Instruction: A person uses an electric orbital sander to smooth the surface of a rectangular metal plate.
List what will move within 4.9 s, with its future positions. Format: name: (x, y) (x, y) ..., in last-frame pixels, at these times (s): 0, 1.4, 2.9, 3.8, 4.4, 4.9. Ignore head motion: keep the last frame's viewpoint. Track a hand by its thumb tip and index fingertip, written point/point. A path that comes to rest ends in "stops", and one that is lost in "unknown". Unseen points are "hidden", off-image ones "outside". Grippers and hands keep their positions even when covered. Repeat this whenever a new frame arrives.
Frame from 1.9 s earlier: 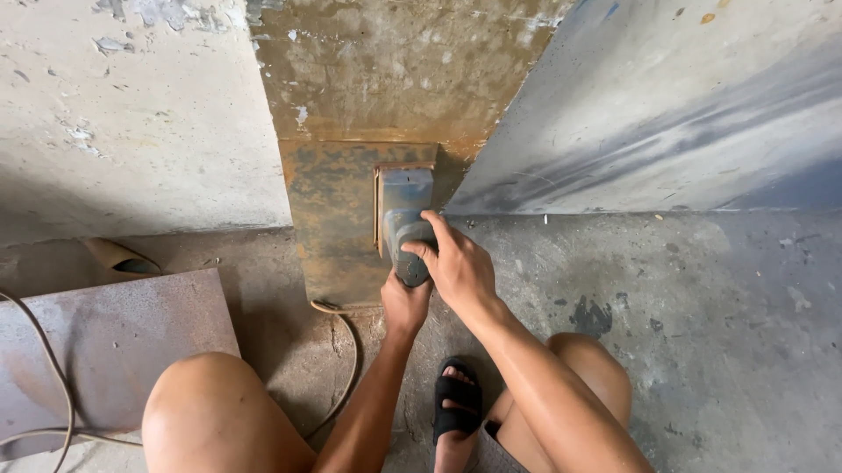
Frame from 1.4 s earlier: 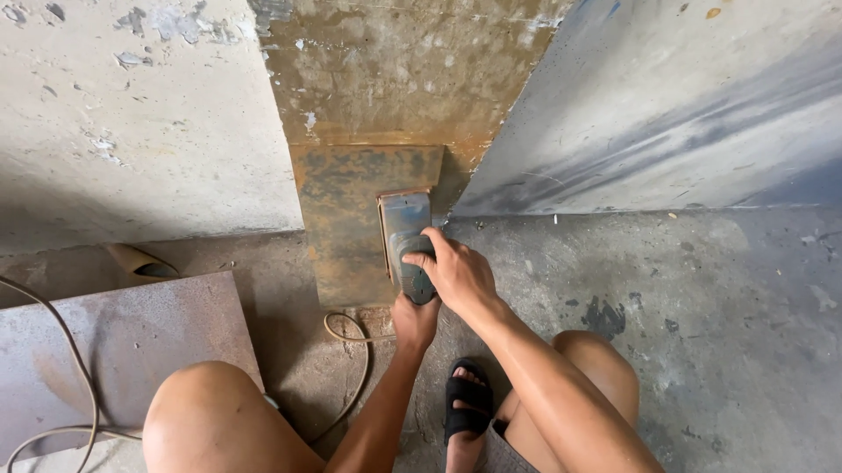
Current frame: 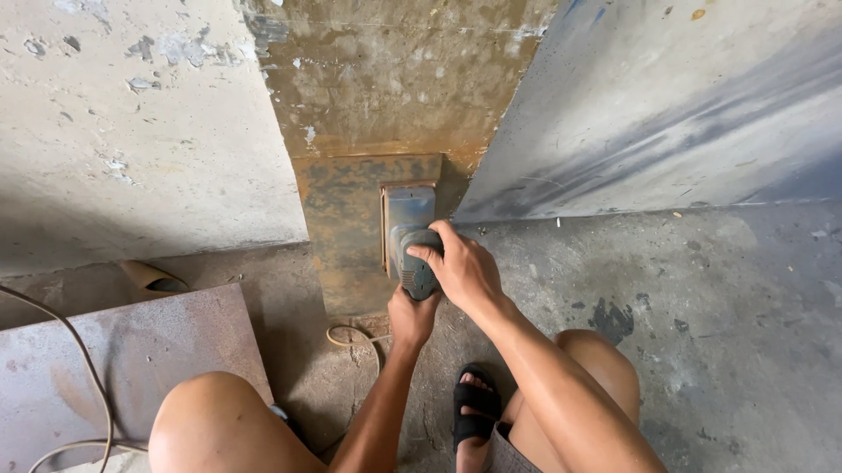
grey-blue electric orbital sander: (412, 234) (378, 234) (327, 249) (328, 232) (339, 244) (346, 234)
left hand: (437, 293)/(426, 288) (404, 296)/(393, 289) (358, 307)/(348, 305) (359, 291)/(346, 288) (373, 301)/(361, 295) (375, 296)/(363, 288)
right hand: (410, 242)/(427, 237) (366, 260)/(383, 253) (309, 274)/(331, 266) (304, 260)/(326, 246) (318, 272)/(342, 262) (324, 265)/(351, 255)

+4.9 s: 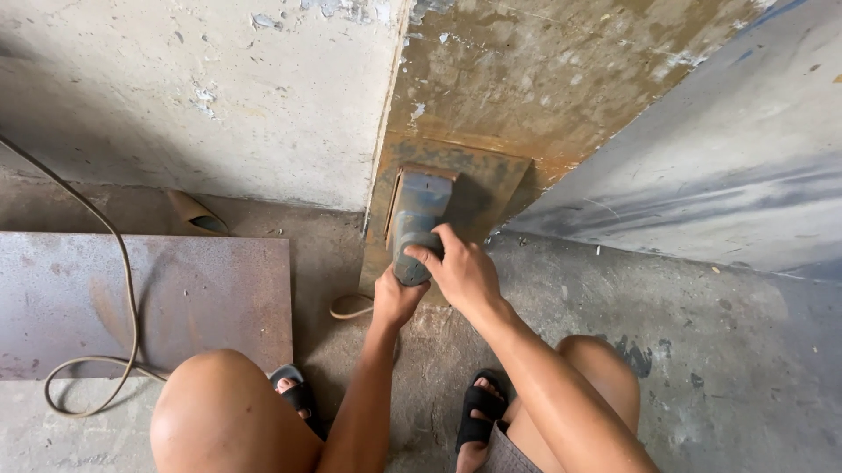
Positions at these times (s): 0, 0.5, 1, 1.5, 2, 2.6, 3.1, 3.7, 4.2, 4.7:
grey-blue electric orbital sander: (418, 219) (431, 220) (447, 224) (472, 235) (474, 243) (483, 258) (470, 272) (469, 272) (463, 268) (465, 249)
left hand: (426, 286)/(413, 275) (437, 287)/(423, 272) (455, 290)/(441, 274) (480, 294)/(463, 279) (482, 303)/(465, 288) (493, 320)/(474, 303) (483, 331)/(463, 315) (483, 329)/(463, 314) (473, 326)/(454, 313) (475, 307)/(458, 293)
right hand: (405, 247)/(426, 242) (422, 246)/(446, 237) (440, 246)/(462, 236) (471, 273)/(481, 248) (474, 279)/(487, 256) (489, 292)/(500, 275) (473, 309)/(485, 290) (470, 308)/(481, 291) (463, 307)/(472, 289) (458, 286)/(472, 263)

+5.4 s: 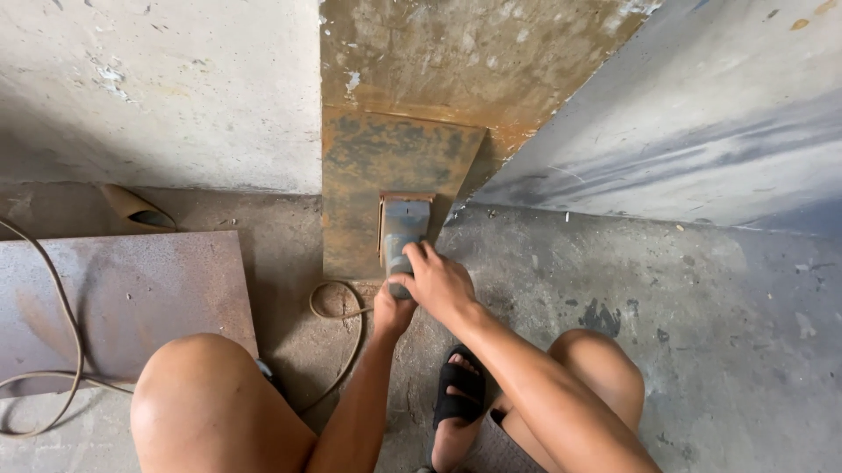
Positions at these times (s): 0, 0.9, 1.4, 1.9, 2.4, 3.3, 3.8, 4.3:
grey-blue electric orbital sander: (404, 239) (416, 225) (419, 237) (419, 211) (425, 212) (395, 208) (385, 217) (448, 253)
left hand: (420, 295)/(406, 288) (431, 284)/(415, 268) (426, 296)/(410, 282) (438, 274)/(422, 260) (438, 275)/(420, 261) (414, 269)/(395, 253) (396, 284)/(382, 264) (464, 325)/(448, 300)
right hand: (392, 284)/(405, 260) (408, 264)/(423, 242) (414, 273)/(427, 255) (404, 251)/(424, 222) (417, 250)/(432, 225) (379, 247)/(396, 217) (366, 257)/(391, 229) (451, 265)/(489, 265)

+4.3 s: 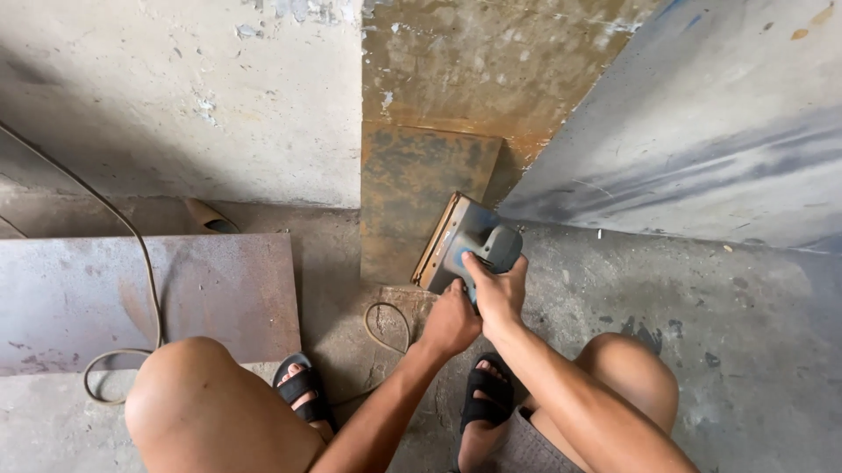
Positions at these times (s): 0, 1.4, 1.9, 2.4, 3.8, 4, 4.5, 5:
grey-blue electric orbital sander: (466, 246) (562, 249) (576, 256) (593, 264) (508, 288) (477, 302) (443, 314) (438, 346)
small rusty rectangular metal plate: (421, 210) (419, 205) (413, 213) (411, 223) (364, 267) (345, 280) (352, 284) (345, 277)
left hand: (482, 315)/(468, 293) (365, 156)/(366, 164) (385, 174)/(372, 171) (370, 160)/(357, 156) (339, 203)/(321, 214) (313, 216)/(295, 229) (334, 222)/(332, 223) (319, 211)/(313, 208)
right hand: (465, 251)/(503, 255) (603, 256)/(598, 262) (622, 259)/(621, 264) (643, 267)/(637, 274) (556, 272)/(569, 262) (511, 277)/(533, 262) (476, 289)/(492, 278) (475, 317)/(464, 320)

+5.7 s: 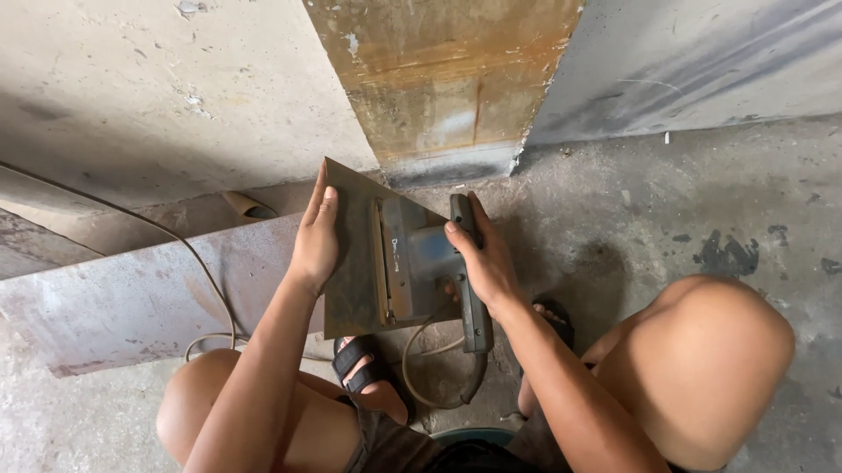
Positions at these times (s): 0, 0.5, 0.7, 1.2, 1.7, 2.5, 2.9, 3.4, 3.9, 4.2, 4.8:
grey-blue electric orbital sander: (424, 258) (409, 220) (407, 230) (397, 238) (400, 235) (389, 230) (367, 249) (380, 211) (385, 209) (384, 252) (367, 243)
small rusty rectangular metal plate: (382, 260) (375, 253) (372, 250) (366, 258) (367, 259) (354, 251) (353, 253) (358, 252) (355, 252) (346, 255) (345, 256)
left hand: (329, 187)/(323, 161) (320, 173)/(326, 157) (319, 173)/(324, 156) (319, 182)/(315, 162) (327, 182)/(316, 158) (290, 182)/(291, 165) (282, 189)/(280, 174) (292, 184)/(287, 168) (297, 188)/(285, 168) (293, 186)/(285, 169) (290, 186)/(287, 170)
right hand: (444, 224)/(468, 193) (432, 187)/(458, 164) (423, 198)/(449, 173) (412, 208)/(439, 177) (412, 208)/(443, 178) (394, 204)/(431, 178) (366, 236)/(404, 195) (387, 189)/(423, 154) (389, 183)/(423, 153) (384, 234)/(420, 197) (369, 223)/(409, 186)

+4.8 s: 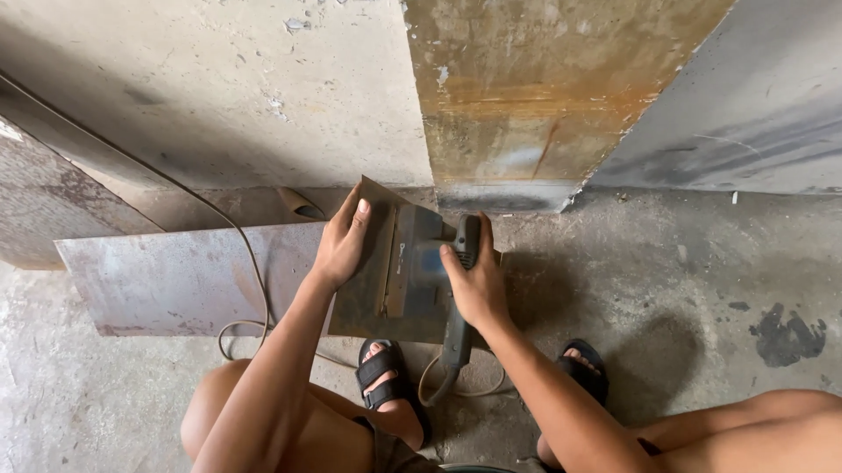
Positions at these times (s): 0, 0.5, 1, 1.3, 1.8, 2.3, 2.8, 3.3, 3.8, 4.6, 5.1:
grey-blue electric orbital sander: (426, 264) (434, 262) (433, 251) (426, 216) (427, 237) (425, 257) (420, 280) (422, 285) (420, 283) (415, 225) (402, 231)
left hand: (365, 198)/(360, 181) (367, 194)/(364, 179) (364, 192)/(362, 179) (357, 197)/(360, 184) (359, 195)/(359, 182) (356, 202)/(353, 187) (355, 204)/(353, 188) (355, 202)/(352, 186) (354, 205)/(352, 190) (340, 202)/(355, 192) (320, 201)/(356, 192)
right hand: (433, 246)/(475, 214) (441, 242)/(483, 211) (437, 229)/(482, 199) (433, 191)/(476, 160) (428, 214)/(472, 181) (426, 237)/(468, 199) (424, 264)/(464, 225) (424, 268)/(464, 226) (427, 264)/(464, 225) (422, 202)/(464, 169) (413, 206)/(456, 175)

